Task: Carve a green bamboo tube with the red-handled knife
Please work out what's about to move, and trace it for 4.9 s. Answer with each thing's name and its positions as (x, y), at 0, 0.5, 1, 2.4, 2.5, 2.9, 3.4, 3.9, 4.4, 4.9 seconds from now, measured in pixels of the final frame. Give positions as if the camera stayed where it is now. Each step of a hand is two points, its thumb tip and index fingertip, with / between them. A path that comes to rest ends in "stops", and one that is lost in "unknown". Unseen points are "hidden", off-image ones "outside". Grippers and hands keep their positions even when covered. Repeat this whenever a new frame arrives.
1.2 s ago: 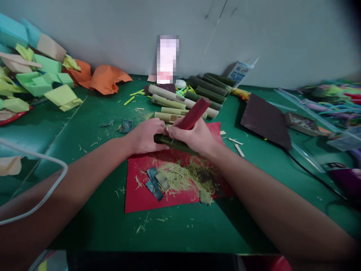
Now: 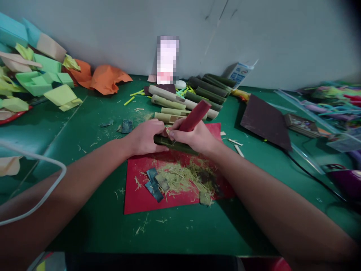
right hand: (168, 134)/(172, 133) (172, 130)/(176, 134) (170, 135)/(173, 137) (168, 134)/(173, 136) (168, 135)/(172, 136) (173, 126)/(177, 129) (169, 133)/(174, 136) (167, 137)/(172, 136) (171, 127)/(175, 127) (170, 130)/(176, 135)

